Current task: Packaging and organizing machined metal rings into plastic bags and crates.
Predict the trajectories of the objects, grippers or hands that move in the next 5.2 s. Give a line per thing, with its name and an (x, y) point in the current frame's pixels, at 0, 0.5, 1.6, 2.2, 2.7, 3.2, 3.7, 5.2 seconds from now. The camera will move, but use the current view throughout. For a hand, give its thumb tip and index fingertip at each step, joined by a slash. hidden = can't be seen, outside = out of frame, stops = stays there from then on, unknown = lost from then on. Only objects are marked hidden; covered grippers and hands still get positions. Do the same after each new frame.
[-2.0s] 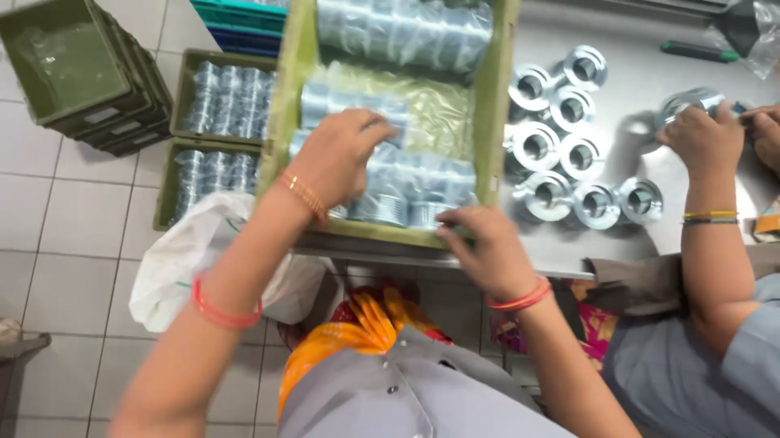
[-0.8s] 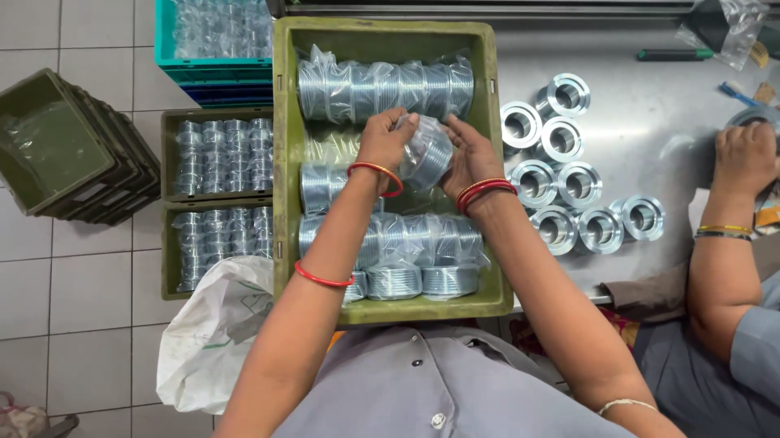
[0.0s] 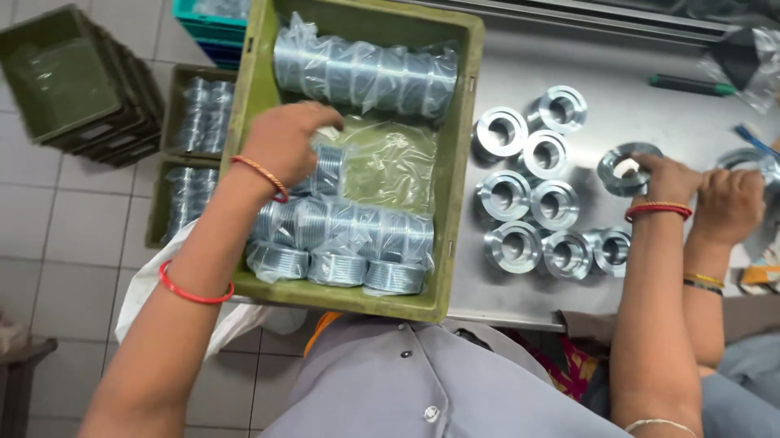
threaded metal ring: (327, 170) (350, 174) (395, 170) (646, 111) (634, 127) (638, 119) stops
threaded metal ring: hidden (304, 181) (304, 181) (304, 181) (322, 185) (367, 163) (368, 181) (648, 208)
bunch of clear plastic bags: hidden hidden (337, 136) (202, 152) (247, 146) (338, 161) (159, 121) (222, 87)
left hand: (306, 137)/(332, 116) (349, 168)/(357, 151) (325, 109)/(311, 115) (291, 183)/(330, 157) (334, 169)/(338, 155) (356, 118)/(340, 126) (251, 98)/(257, 85) (279, 139)/(283, 148)
right hand: (636, 155)/(649, 144) (623, 160)/(649, 162) (403, 145)/(398, 138) (661, 98)/(679, 97) (643, 130)/(656, 128) (400, 170)/(400, 131) (363, 205)/(371, 180) (616, 214)/(625, 212)

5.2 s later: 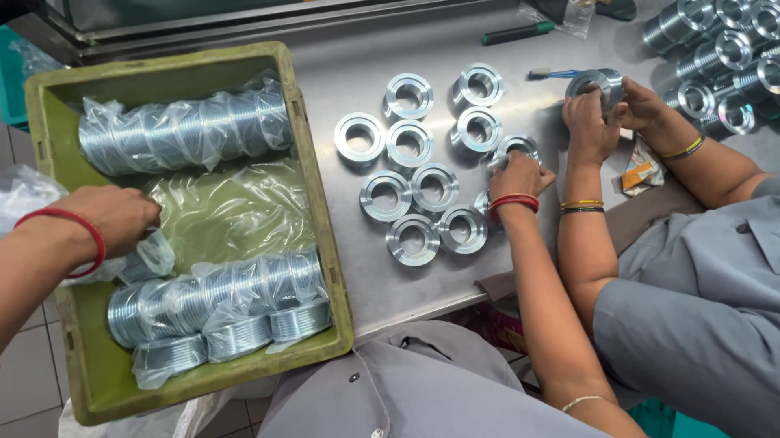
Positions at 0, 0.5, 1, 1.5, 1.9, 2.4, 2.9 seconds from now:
threaded metal ring: (149, 253) (194, 234) (196, 230) (203, 234) (193, 226) (201, 224) (450, 52)
threaded metal ring: (433, 190) (435, 187) (469, 161) stops
bunch of clear plastic bags: (30, 201) (48, 235) (53, 252) (92, 254) (157, 264) (73, 237) (82, 355)
left hand: (128, 227)/(140, 233) (180, 221)/(172, 212) (206, 258)/(181, 223) (201, 239)/(194, 218) (185, 235)/(167, 229) (58, 255)/(42, 260) (77, 385)/(80, 361)
right hand: (500, 168)/(507, 163) (439, 183)/(457, 152) (471, 159)/(480, 140) (320, 206)/(317, 182) (219, 248)/(198, 192) (228, 222)/(224, 194) (464, 42)/(464, 28)

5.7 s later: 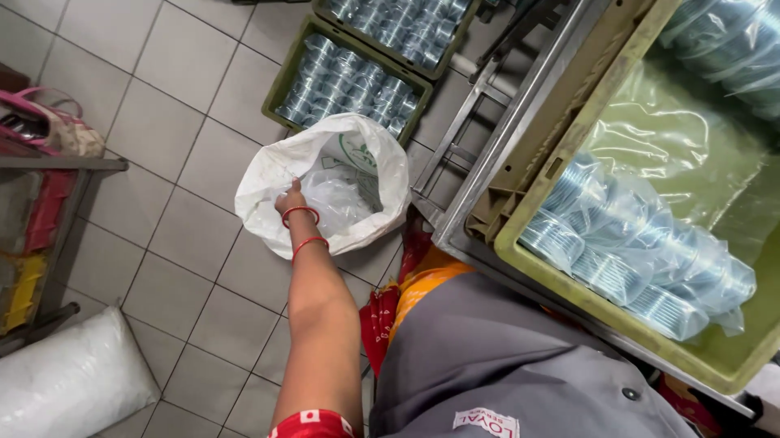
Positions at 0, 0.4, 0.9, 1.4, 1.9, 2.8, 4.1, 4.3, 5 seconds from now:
threaded metal ring: hidden hidden (737, 216) (736, 176) outside outside outside outside outside
bunch of clear plastic bags: (329, 201) (353, 179) hidden hidden hidden hidden hidden hidden hidden
bunch of clear plastic bags: hidden hidden hidden hidden outside (779, 147) hidden hidden (680, 203)
left hand: (296, 177)/(292, 189) (320, 162)/(306, 161) (672, 151)/(660, 145) outside outside (730, 143)/(715, 149) outside outside (757, 146)/outside

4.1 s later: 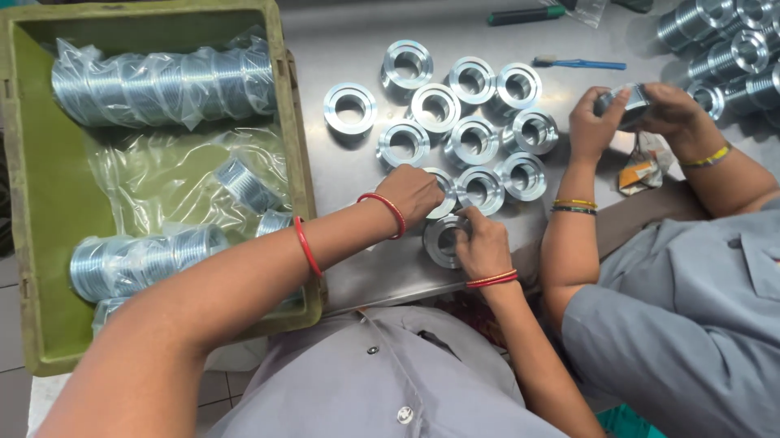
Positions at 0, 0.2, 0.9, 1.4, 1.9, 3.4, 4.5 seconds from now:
threaded metal ring: (447, 240) (447, 232) (419, 238) stops
threaded metal ring: (247, 186) (247, 186) (243, 178) (219, 158) (219, 144) (370, 149) hidden
threaded metal ring: (275, 226) (275, 226) (275, 226) (275, 226) (275, 226) (233, 178) (282, 140)
bunch of clear plastic bags: hidden hidden (189, 207) (186, 201) (222, 194) (206, 226) (158, 173)
left hand: (425, 199)/(422, 202) (431, 189)/(427, 195) (179, 149)/(199, 124) (172, 137)/(204, 139) (198, 147)/(188, 139) (216, 152)/(218, 170) (131, 141)/(110, 133)
right hand: (458, 228)/(460, 212) (459, 221)/(465, 205) (237, 198)/(227, 153) (219, 150)/(217, 115) (200, 154)/(221, 122) (332, 166)/(337, 157) (262, 144)/(280, 90)

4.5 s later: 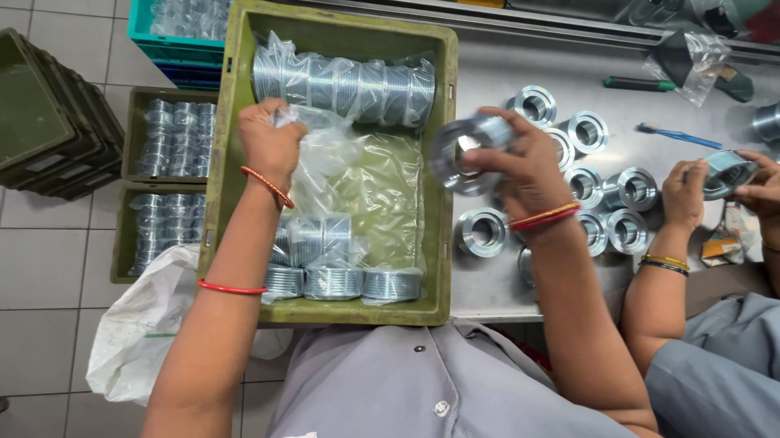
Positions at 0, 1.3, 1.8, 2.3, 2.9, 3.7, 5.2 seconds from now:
threaded metal ring: (469, 155) (481, 133) stops
threaded metal ring: (338, 238) (356, 217) (370, 170) (419, 185) (491, 68) (488, 86) (488, 86)
threaded metal ring: (307, 238) (307, 238) (307, 238) (307, 238) (307, 238) (307, 238) (369, 161)
bunch of clear plastic bags: (317, 158) (295, 225) (339, 218) (294, 170) (302, 167) (290, 159) (327, 214)
left hand: (304, 126)/(293, 115) (367, 195)/(364, 190) (349, 152)/(355, 165) (290, 98)/(288, 123) (296, 143)/(295, 123) (276, 117)/(252, 113) (360, 178)/(350, 161)
right hand: (471, 156)/(479, 112) (486, 160)/(481, 140) (365, 185)/(376, 154) (427, 179)/(429, 140) (485, 48)/(488, 51) (384, 156)/(376, 144) (392, 128)/(368, 138)

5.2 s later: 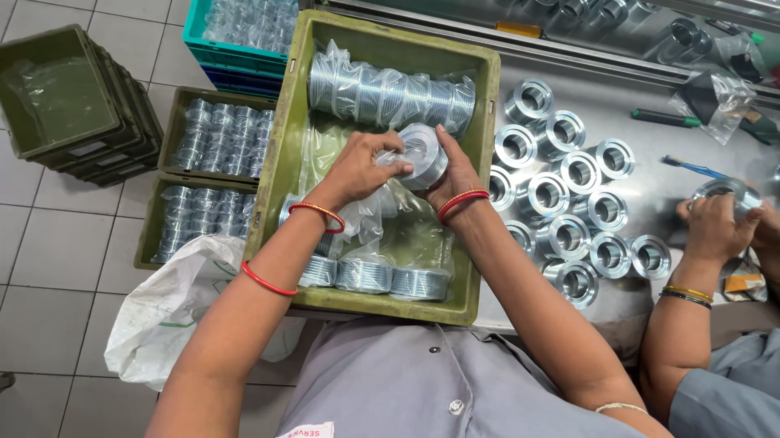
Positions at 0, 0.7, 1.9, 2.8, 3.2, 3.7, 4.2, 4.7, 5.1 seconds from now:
threaded metal ring: (418, 156) (412, 169) (515, 295) hidden hidden hidden hidden hidden hidden
bunch of clear plastic bags: (366, 207) (356, 154) (297, 128) (217, 317) (235, 296) hidden hidden hidden hidden
left hand: (409, 170)/(400, 154) (346, 120)/(338, 100) (278, 87)/(283, 89) (179, 322)/(184, 325) (189, 308)/(159, 330) (309, 326)/(307, 319) unknown
right hand: (444, 126)/(417, 136) (410, 159)/(414, 143) (519, 285)/(527, 268) (560, 262)/(572, 252) (536, 300)/(544, 289) outside outside outside outside

